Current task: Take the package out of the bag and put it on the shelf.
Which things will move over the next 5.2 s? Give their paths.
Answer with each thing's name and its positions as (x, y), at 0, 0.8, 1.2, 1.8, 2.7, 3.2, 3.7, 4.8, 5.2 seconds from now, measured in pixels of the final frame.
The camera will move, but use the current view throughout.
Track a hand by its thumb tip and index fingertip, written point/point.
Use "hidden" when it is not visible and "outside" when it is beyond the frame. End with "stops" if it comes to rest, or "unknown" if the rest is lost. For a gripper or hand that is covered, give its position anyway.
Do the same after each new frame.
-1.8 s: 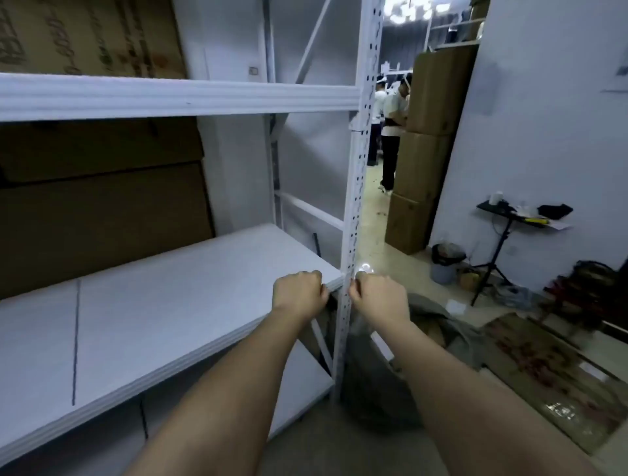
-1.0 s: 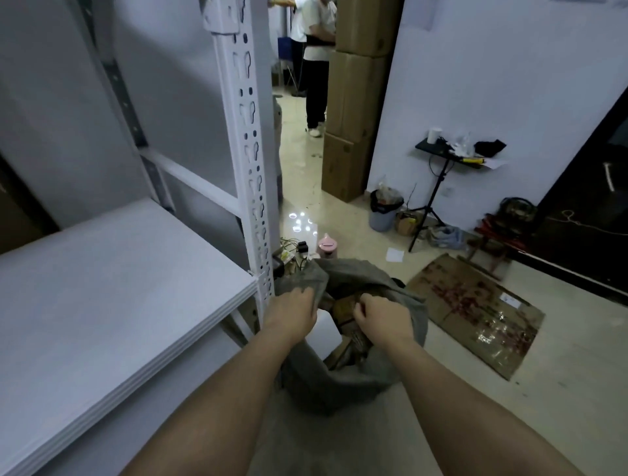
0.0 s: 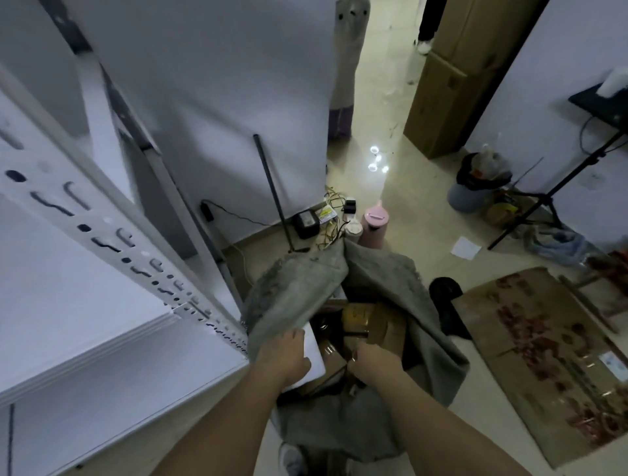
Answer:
white box with yellow tape: (308, 357) (289, 339) (294, 343) (338, 325) (366, 346) (350, 365) (349, 340) outside outside
left hand: (308, 354)/(302, 330) (258, 322)/(256, 295) (242, 344)/(252, 316) (283, 323)/(277, 319) (359, 382)/(350, 285) (342, 337)/(318, 282) (320, 301)/(334, 315) outside unknown
right hand: (349, 354)/(354, 352) (297, 326)/(315, 332) (320, 328)/(330, 339) (394, 317)/(377, 339) (367, 265)/(372, 270) (394, 240)/(371, 264) (382, 269)/(378, 289) (180, 475)/(186, 430) outside

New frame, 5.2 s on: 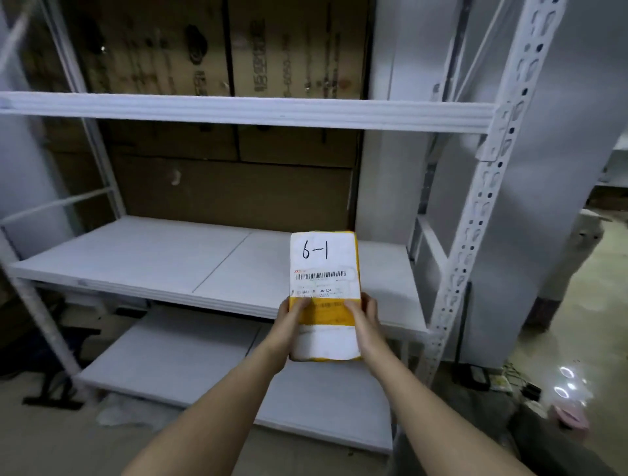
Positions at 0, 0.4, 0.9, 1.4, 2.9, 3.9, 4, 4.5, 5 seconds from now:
white box with yellow tape: (325, 295) (197, 240) (21, 126) outside outside outside outside outside outside
left hand: (309, 296)/(305, 293) (156, 239)/(161, 230) outside outside outside outside outside outside (79, 193)/(90, 190)
right hand: (347, 301)/(354, 296) (194, 244)/(204, 233) (9, 136)/(48, 123) outside outside outside/(7, 62) outside outside (91, 193)/(92, 194)

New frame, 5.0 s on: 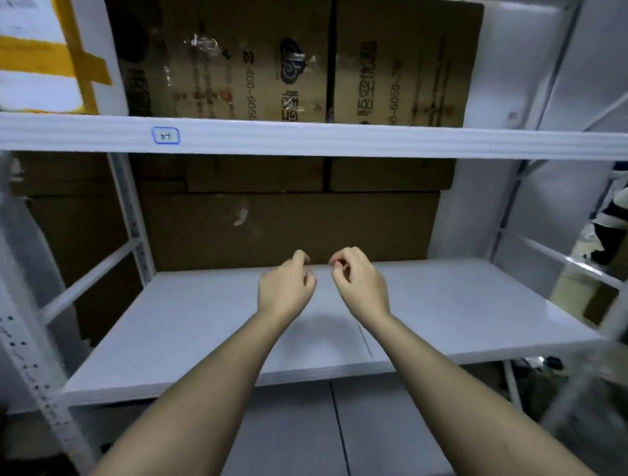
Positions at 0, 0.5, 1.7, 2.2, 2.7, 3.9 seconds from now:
left hand: (307, 264)/(306, 256) (494, 353)/(482, 342) outside outside outside outside
right hand: (337, 262)/(330, 262) (546, 367)/(546, 376) outside outside outside outside

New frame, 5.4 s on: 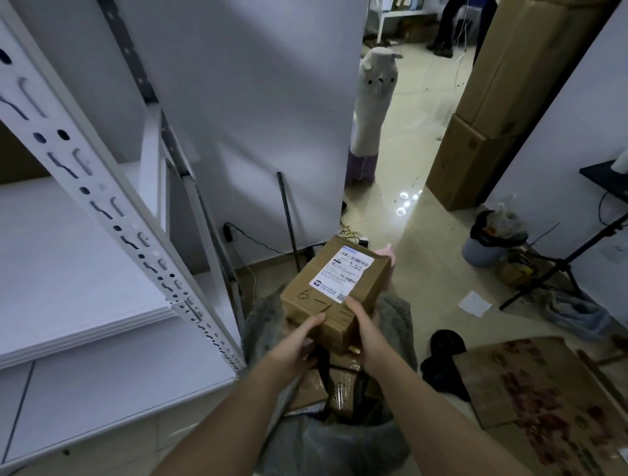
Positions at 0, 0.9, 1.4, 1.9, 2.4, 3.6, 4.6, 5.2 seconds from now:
brown cardboard box with white shipping label: (336, 292) (269, 302) (71, 387) outside hidden hidden hidden hidden
left hand: (329, 319)/(317, 319) (218, 323)/(245, 321) outside/(24, 418) unknown
right hand: (340, 297)/(357, 301) (301, 314)/(319, 298) (129, 410)/(174, 358) outside unknown

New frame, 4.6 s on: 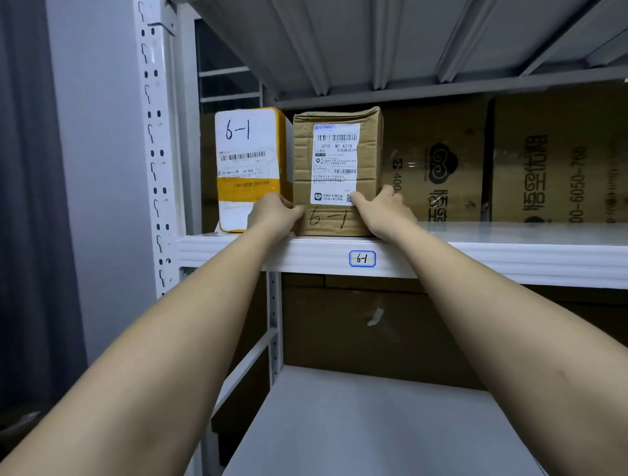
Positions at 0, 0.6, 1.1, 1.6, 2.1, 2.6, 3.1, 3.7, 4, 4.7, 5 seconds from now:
left hand: (304, 206)/(297, 210) (278, 208)/(279, 211) (277, 208)/(279, 213) (310, 176)/(309, 178) (586, 251)/(579, 255) outside outside unknown
right hand: (355, 190)/(384, 189) (339, 196)/(370, 191) (340, 199)/(371, 192) (374, 161)/(383, 163) outside outside unknown

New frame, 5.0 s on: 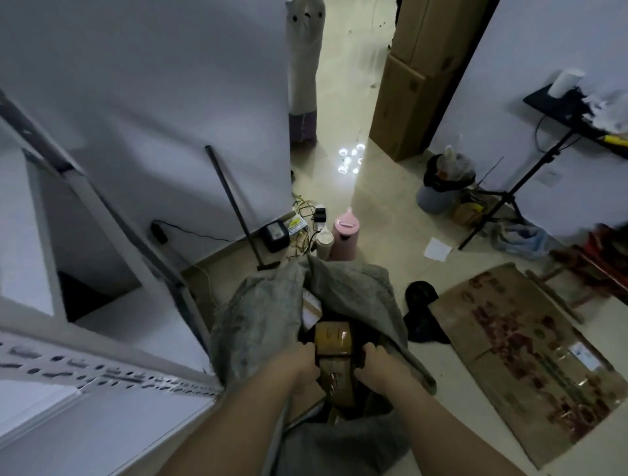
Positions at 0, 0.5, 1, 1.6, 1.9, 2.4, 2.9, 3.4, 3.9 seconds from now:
small brown box with yellowish tape: (333, 339) (332, 335) (335, 338) (348, 352) (355, 328) (380, 317) (268, 459) hidden hidden
left hand: (316, 361)/(310, 355) (329, 340)/(327, 339) (332, 330)/(319, 333) (331, 313)/(323, 335) (324, 284)/(322, 306) (395, 301)/(376, 289) unknown
right hand: (355, 362)/(363, 344) (342, 339)/(358, 328) (340, 339)/(349, 333) (371, 321)/(379, 343) (387, 288)/(391, 315) (451, 267)/(428, 281) (456, 441)/(395, 379) unknown

